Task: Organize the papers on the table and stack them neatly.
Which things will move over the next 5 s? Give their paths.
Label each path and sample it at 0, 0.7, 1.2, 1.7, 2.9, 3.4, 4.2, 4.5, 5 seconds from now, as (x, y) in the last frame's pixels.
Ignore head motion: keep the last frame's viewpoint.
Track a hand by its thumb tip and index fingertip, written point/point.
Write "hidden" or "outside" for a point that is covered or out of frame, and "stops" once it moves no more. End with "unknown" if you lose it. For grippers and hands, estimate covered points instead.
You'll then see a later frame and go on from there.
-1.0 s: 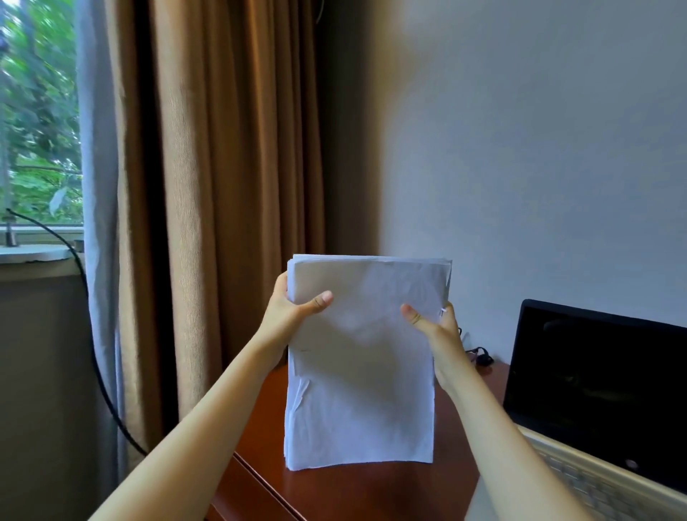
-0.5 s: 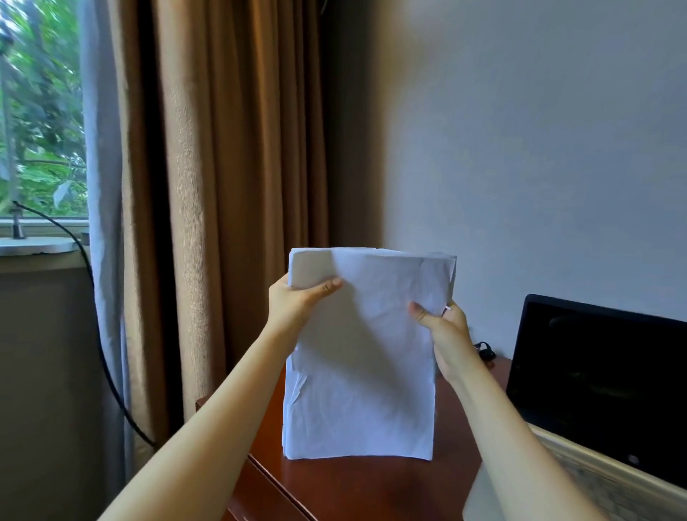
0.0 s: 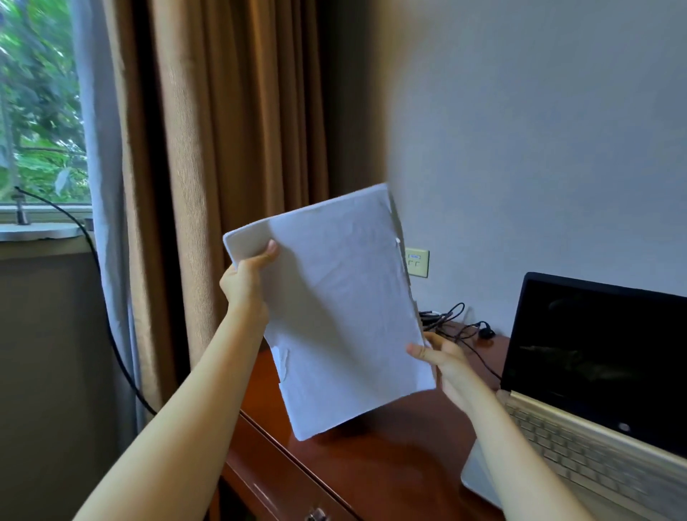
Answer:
stack of white paper: (333, 312) (352, 334) (352, 351) (353, 350) (272, 342) (279, 361) (312, 355) (334, 358) (331, 352)
left hand: (280, 244)/(270, 247) (285, 329)/(279, 316) (293, 325)/(284, 307) (295, 320)/(286, 306) (226, 352)/(214, 365) (248, 371)/(240, 380) (266, 373)/(263, 368) (305, 378)/(286, 389) (288, 358)/(254, 355)
right hand: (397, 350)/(402, 337) (417, 327)/(418, 321) (405, 339)/(419, 322) (411, 335)/(423, 321) (309, 339)/(317, 333) (316, 360)/(322, 358) (353, 362)/(363, 356) (376, 367)/(382, 362) (371, 360)/(375, 357)

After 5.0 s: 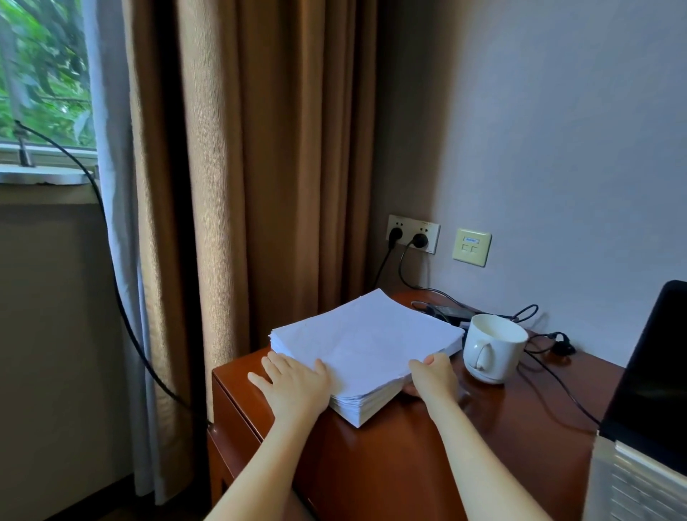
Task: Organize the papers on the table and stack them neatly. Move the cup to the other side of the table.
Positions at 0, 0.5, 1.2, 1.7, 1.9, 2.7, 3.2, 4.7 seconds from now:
white mug: (495, 348) (495, 348) (493, 363) (531, 398) (593, 417) outside outside outside
left hand: (313, 355)/(272, 346) (330, 356)/(315, 317) (459, 394)/(452, 342) (594, 448)/(529, 372) (686, 489)/(573, 378) unknown
right hand: (415, 367)/(421, 365) (461, 357)/(478, 374) (511, 373)/(514, 392) (586, 396)/(584, 393) (663, 408)/(656, 413) outside outside outside

